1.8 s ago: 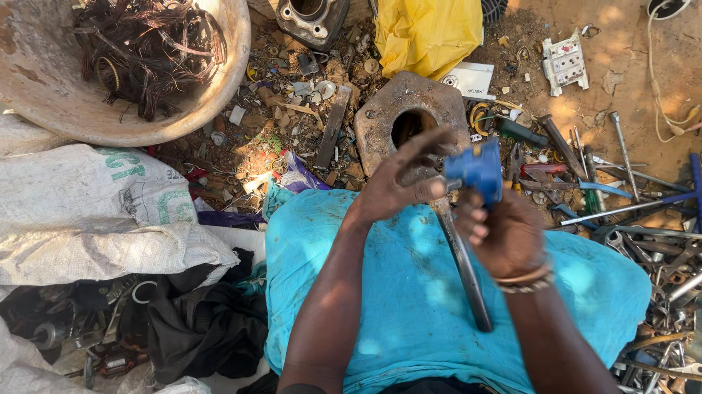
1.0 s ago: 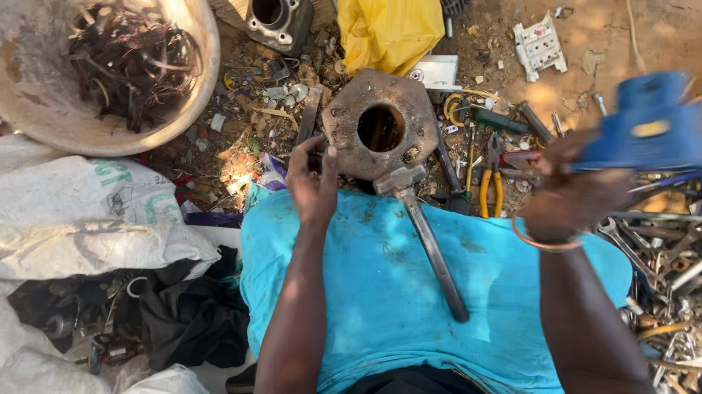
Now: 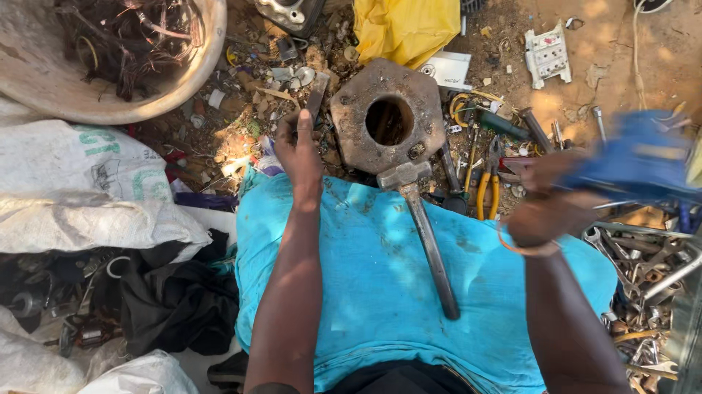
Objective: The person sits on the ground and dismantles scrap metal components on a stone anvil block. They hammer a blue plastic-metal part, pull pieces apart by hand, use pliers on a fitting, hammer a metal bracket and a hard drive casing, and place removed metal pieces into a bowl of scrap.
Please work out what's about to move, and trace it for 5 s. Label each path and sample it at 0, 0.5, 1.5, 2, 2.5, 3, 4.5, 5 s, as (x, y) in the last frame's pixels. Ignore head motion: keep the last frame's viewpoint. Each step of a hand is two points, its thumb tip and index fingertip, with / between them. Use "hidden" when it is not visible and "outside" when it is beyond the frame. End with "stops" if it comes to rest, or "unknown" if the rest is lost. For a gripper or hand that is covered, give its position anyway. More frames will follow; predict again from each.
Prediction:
blue plastic socket part: (638, 162) (630, 166) (430, 184) (382, 140) (373, 151) (366, 163) (370, 169) (348, 160)
yellow-handled pliers: (489, 181) (489, 181) (489, 181) (485, 177) (523, 159) (413, 237) stops
left hand: (305, 114)/(307, 115) (298, 112)/(304, 117) (436, 206)/(427, 158) (382, 160)/(373, 125) (347, 131)/(357, 131) (335, 124)/(357, 142) (348, 125)/(363, 150) (320, 118)/(338, 139)
right hand: (552, 180)/(523, 186) (551, 170)/(526, 176) (455, 196)/(432, 226) (469, 188)/(508, 163) (502, 171)/(497, 155) (413, 243)/(397, 227) (413, 245)/(400, 225) (409, 260)/(409, 247)

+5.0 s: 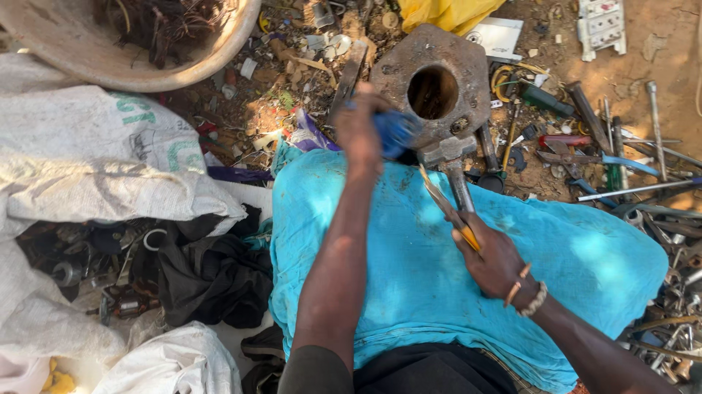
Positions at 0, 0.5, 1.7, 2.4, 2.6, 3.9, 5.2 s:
blue plastic socket part: (393, 131) (426, 188) (379, 154) (362, 131) (338, 121) (330, 90) hidden
yellow-handled pliers: (456, 217) (483, 222) (532, 144) stops
left hand: (365, 86)/(383, 109) (457, 167)/(459, 162) (372, 114)/(373, 112) (331, 93)/(343, 94) (309, 81)/(314, 85) (297, 73)/(298, 72) outside
right hand: (452, 237)/(450, 224) (479, 239)/(470, 230) (486, 147)/(489, 140) (452, 149)/(451, 137) (454, 152)/(450, 141) (413, 4)/outside (467, 297)/(461, 264)

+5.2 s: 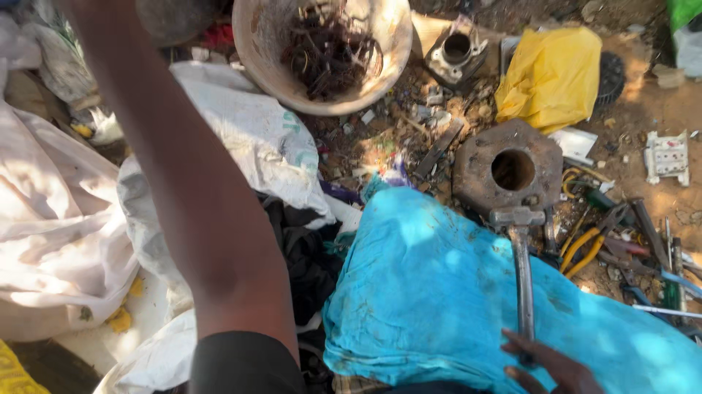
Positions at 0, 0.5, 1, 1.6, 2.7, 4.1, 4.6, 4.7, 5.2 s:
metal-handled hammer: (522, 279) (522, 282) (496, 277) (543, 267) (551, 260) (559, 254) (554, 243) (551, 244) (548, 245)
yellow plastic bag: (551, 79) (551, 79) (551, 79) (555, 86) hidden hidden (632, 112) stops
green RAM stick with black chips: hidden hidden hidden hidden hidden (579, 119) (579, 119) (559, 119) (467, 120)
green RAM stick with label: hidden hidden hidden hidden hidden hidden (566, 81) (506, 79) (466, 99)
left hand: outside (488, 275)/(499, 271) (488, 233)/(485, 217) (571, 96)/(591, 76) unknown
right hand: (507, 363)/(506, 330) (532, 351)/(525, 328) (487, 264)/(485, 260) (532, 238)/(533, 243) (531, 239)/(531, 241) (521, 239)/(525, 239) (525, 233)/(520, 232) (524, 232)/(521, 232) (526, 234)/(527, 234)

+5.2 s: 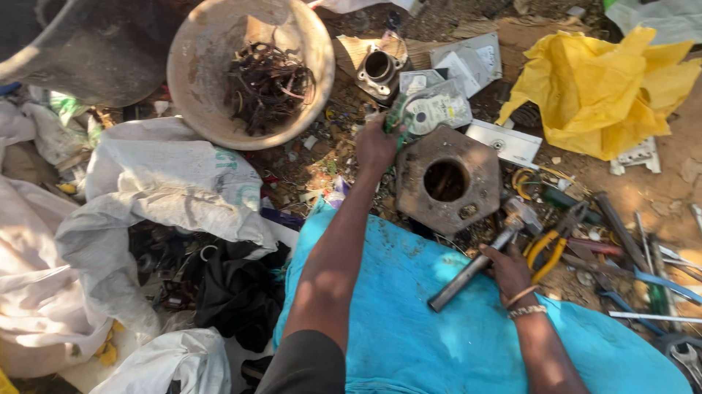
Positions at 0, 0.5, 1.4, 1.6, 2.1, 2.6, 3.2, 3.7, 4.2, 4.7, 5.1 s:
metal-handled hammer: (485, 257) (551, 322) stops
green RAM stick with black chips: (399, 134) (451, 230) (472, 282) (471, 285) (482, 287) (483, 287) (490, 281) (491, 282) (496, 288) (502, 294) (493, 257)
green RAM stick with label: (394, 113) (481, 270) (517, 310) (528, 307) (532, 310) (530, 309) (531, 306) (522, 305) (516, 322) (506, 305) (496, 269)
left hand: (407, 123)/(391, 121) (475, 258)/(472, 251) (465, 271)/(509, 283) (448, 264)/(512, 287) (469, 270)/(519, 294) (471, 270)/(519, 294) (491, 286)/(502, 275) (479, 277)/(500, 266) (489, 290)/(504, 276) (483, 300)/(496, 291) (495, 276)/(487, 267)
right hand: (482, 243)/(486, 242) (508, 293)/(486, 277) (528, 358)/(510, 328) (536, 354)/(520, 327) (537, 354)/(522, 331) (536, 355)/(522, 329) (533, 352)/(524, 323) (524, 349)/(520, 326) (479, 332)/(486, 329) (549, 324)/(550, 318) (557, 319)/(560, 304)

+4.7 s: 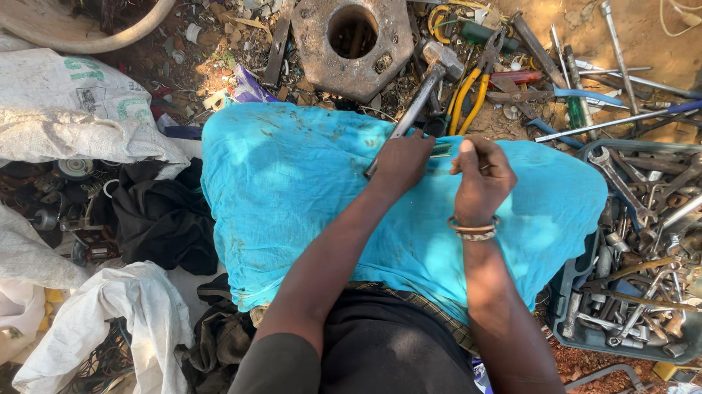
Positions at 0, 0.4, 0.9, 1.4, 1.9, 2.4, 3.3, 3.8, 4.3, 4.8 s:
yellow plastic bag: hidden outside outside outside outside outside outside (428, 100) (406, 129) outside
green RAM stick with black chips: (437, 148) (417, 103) (430, 128) (377, 197) hidden hidden hidden hidden hidden hidden
green RAM stick with label: (441, 154) (420, 111) (440, 145) (381, 200) hidden hidden hidden hidden hidden hidden
left hand: (419, 156)/(429, 144) (420, 118)/(411, 113) (436, 127)/(441, 113) (294, 74)/(309, 59) (249, 68)/(273, 56) (189, 1)/outside outside/(247, 3) (365, 130)/(371, 32) (392, 147)/(397, 70) outside
right hand: (473, 144)/(474, 140) (479, 136)/(481, 123) (439, 154)/(422, 147) (394, 201)/(387, 193) (487, 32)/outside (365, 188)/(365, 177) outside (398, 171)/(395, 162) (432, 114)/(453, 88) (348, 163)/(344, 153)

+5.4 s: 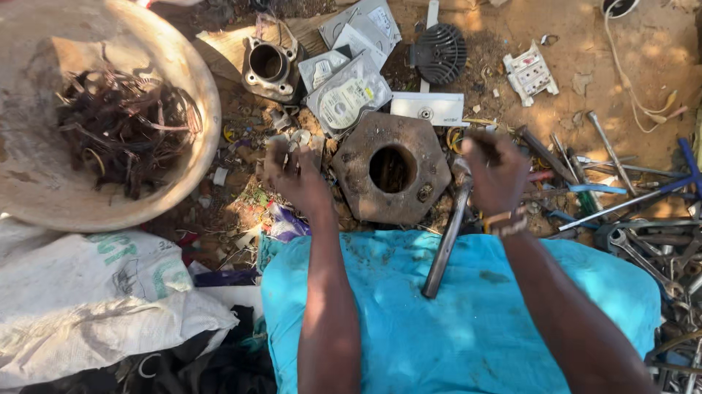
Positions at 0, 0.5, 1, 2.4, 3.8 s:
round black finned metal housing: (440, 54) (434, 57) (452, 155) (428, 225) (441, 235)
left hand: (298, 151)/(269, 144) (296, 138)/(275, 130) (395, 170)/(415, 154) (423, 260)/(430, 214) (432, 207)/(437, 195)
right hand: (464, 143)/(470, 132) (416, 71)/(413, 40) (492, 202)/(528, 158) (461, 243)/(468, 229) (451, 243)/(454, 233)

